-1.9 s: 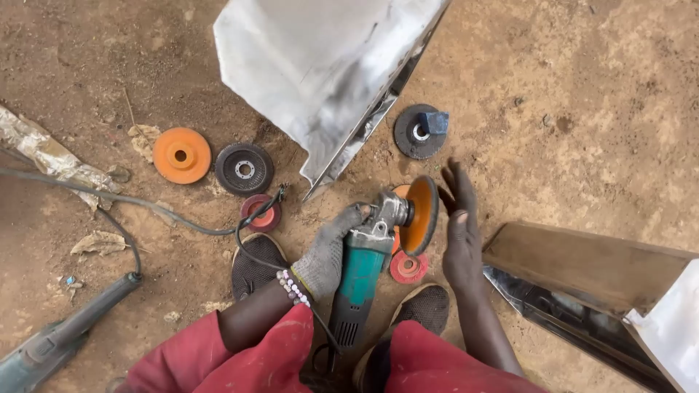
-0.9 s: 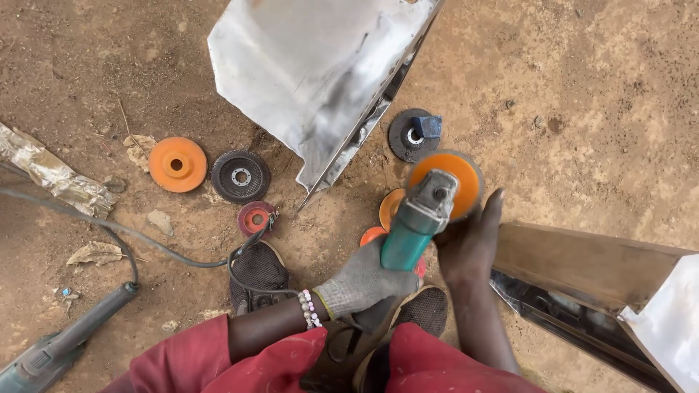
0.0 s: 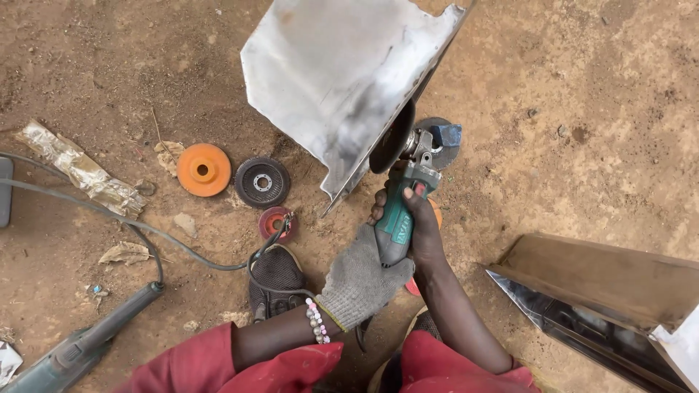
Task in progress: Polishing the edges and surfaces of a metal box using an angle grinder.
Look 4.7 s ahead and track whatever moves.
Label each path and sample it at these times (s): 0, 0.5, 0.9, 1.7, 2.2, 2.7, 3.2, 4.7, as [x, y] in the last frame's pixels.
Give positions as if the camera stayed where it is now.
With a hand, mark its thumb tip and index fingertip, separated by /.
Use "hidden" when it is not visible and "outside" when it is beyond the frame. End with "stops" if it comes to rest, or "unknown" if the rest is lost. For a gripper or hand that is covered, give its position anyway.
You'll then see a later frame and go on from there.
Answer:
teal angle grinder with orange disc: [402, 203] [395, 203] [386, 205] [383, 200] [388, 199] [395, 189] [396, 186] [391, 201]
shiny sheet-metal box: [341, 85] [341, 85] [357, 56] stops
left hand: [410, 263]/[375, 244] [340, 267]/[351, 266] [408, 138]/[401, 79] [395, 138]/[407, 94] [390, 144]/[405, 93] [393, 143]/[406, 101] [397, 141]/[409, 97] [396, 143]/[408, 94]
right hand: [405, 192]/[390, 184] [399, 184]/[383, 176] [391, 177]/[379, 175] [388, 172]/[378, 165] [390, 171]/[376, 163] [394, 165]/[382, 158] [394, 159]/[386, 148] [392, 176]/[384, 166]

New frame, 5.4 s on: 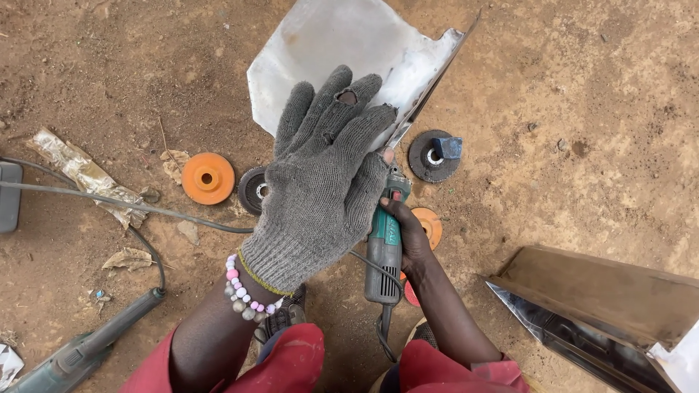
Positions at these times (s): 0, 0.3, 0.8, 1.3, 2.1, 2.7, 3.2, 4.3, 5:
teal angle grinder with orange disc: [387, 226] [383, 221] [386, 213] [391, 203] [405, 239] [411, 246] [406, 280] [371, 313] [372, 308]
shiny sheet-metal box: [347, 66] [347, 67] [346, 65] [346, 66] [345, 69] [337, 92] stops
blue polishing compound block: [449, 147] [449, 147] [449, 147] [449, 147] [449, 147] [449, 147] [449, 147] [396, 155] hidden
left hand: [378, 157]/[394, 112] [383, 156]/[393, 112] [379, 155]/[395, 107] [377, 153]/[392, 113] [370, 160]/[385, 120] [412, 280]/[395, 266] [394, 310]/[393, 280] [361, 335]/[363, 305] [359, 335]/[364, 303]
right hand: [382, 202]/[375, 199] [382, 195]/[372, 188] [383, 188]/[374, 181] [388, 178]/[386, 179] [379, 232]/[398, 212] [403, 236]/[398, 227] [423, 315]/[407, 287] [409, 146]/[389, 148] [377, 156]/[374, 150]

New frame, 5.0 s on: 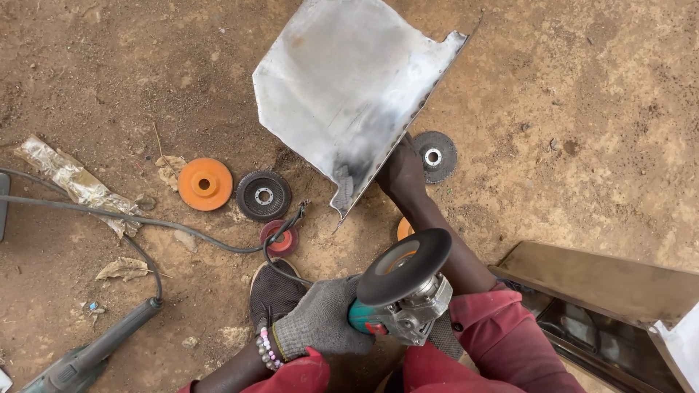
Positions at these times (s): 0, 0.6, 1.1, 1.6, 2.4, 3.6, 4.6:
teal angle grinder with orange disc: [380, 311] [380, 310] [378, 309] [377, 305] [405, 236] [389, 204] [382, 221]
shiny sheet-metal box: [347, 98] [347, 98] [347, 98] [347, 98] [347, 98] [347, 57] [352, 59]
left hand: [369, 338]/[372, 306] [368, 335]/[369, 309] [370, 328]/[367, 311] [368, 330]/[368, 300] [404, 291]/[380, 245] [425, 122]/[427, 67] [428, 125]/[425, 68]
right hand: [379, 160]/[375, 154] [378, 161]/[376, 151] [379, 164]/[380, 164] [382, 155]/[384, 140] [397, 240]/[384, 229] [390, 174]/[376, 176] [388, 195]/[369, 195]

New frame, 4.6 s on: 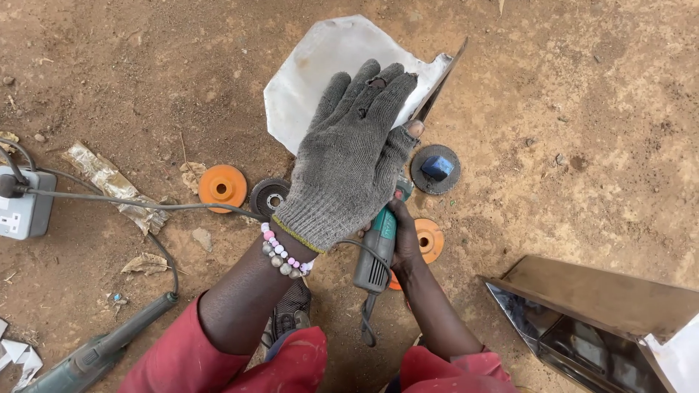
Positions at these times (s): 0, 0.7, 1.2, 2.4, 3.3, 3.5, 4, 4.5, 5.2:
teal angle grinder with orange disc: [382, 225] [385, 228] [385, 227] [395, 202] [391, 224] [400, 208] [399, 207] [398, 222] [401, 224]
right hand: [388, 200]/[372, 200] [395, 201]/[375, 202] [398, 196]/[375, 194] [396, 172]/[379, 171] [395, 195]/[378, 203] [399, 178]/[384, 186] [404, 180]/[386, 182] [401, 193]/[386, 198] [406, 193]/[392, 198]

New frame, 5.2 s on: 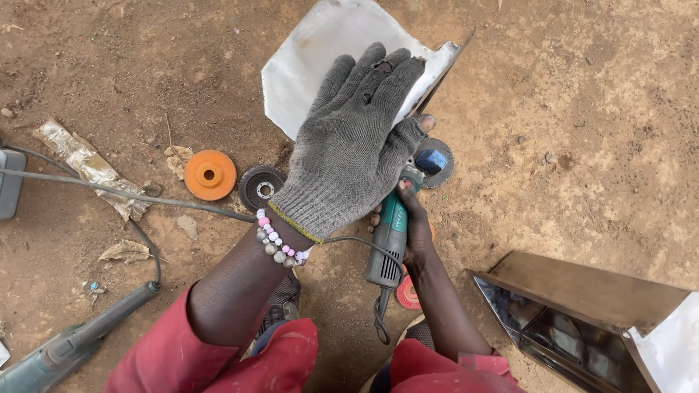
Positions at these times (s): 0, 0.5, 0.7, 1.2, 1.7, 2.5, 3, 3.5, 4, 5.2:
teal angle grinder with orange disc: [394, 217] [389, 224] [386, 227] [396, 243] [376, 255] [378, 199] [375, 203] [379, 209] [378, 227] [390, 249]
shiny sheet-metal box: [347, 58] [349, 57] [347, 58] [340, 67] [384, 66] [404, 60] [404, 58] [405, 59] [405, 61] [393, 58]
left hand: [422, 124]/[423, 62] [425, 124]/[419, 63] [426, 127]/[424, 62] [374, 156]/[401, 82] [376, 134]/[430, 118] [398, 133]/[427, 115] [402, 137]/[435, 115] [399, 139]/[429, 120] [406, 143]/[427, 120] [408, 135]/[429, 112]
right hand: [400, 186]/[386, 190] [392, 195]/[376, 201] [388, 201]/[373, 210] [401, 225]/[384, 227] [360, 239]/[363, 232] [354, 182]/[361, 169] [352, 183]/[362, 175] [359, 180]/[358, 176] [357, 207]/[366, 194] [383, 225]/[380, 225]

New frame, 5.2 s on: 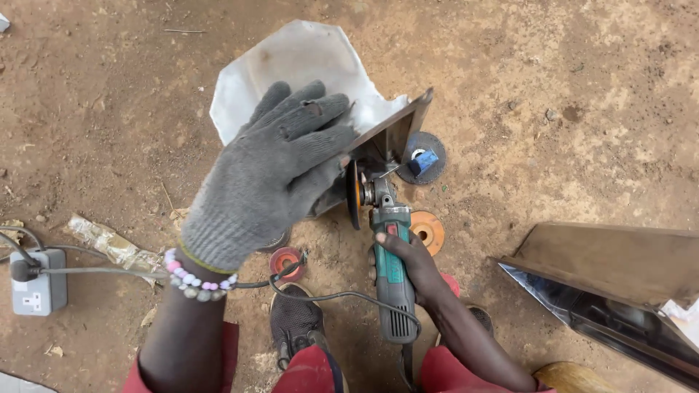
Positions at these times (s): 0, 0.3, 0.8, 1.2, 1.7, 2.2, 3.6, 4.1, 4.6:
teal angle grinder with orange disc: [391, 260] [386, 251] [382, 222] [383, 210] [386, 235] [402, 262] [382, 219] [381, 212] [389, 210]
shiny sheet-metal box: [308, 90] [309, 89] [307, 86] [308, 84] [305, 88] [288, 124] [342, 96] stops
left hand: [343, 160]/[360, 131] [351, 152]/[370, 125] [355, 147]/[370, 122] [357, 143]/[368, 122] [358, 144]/[370, 125] [319, 306]/[313, 309] [310, 253]/[300, 212] [307, 242]/[303, 209] [307, 240]/[299, 217]
right hand: [377, 238]/[377, 237] [387, 223]/[371, 231] [388, 194]/[366, 206] [375, 181]/[371, 189] [379, 212]/[377, 220] [392, 246]/[397, 242] [345, 233]/[383, 204] [344, 226]/[383, 196] [350, 224]/[392, 194]

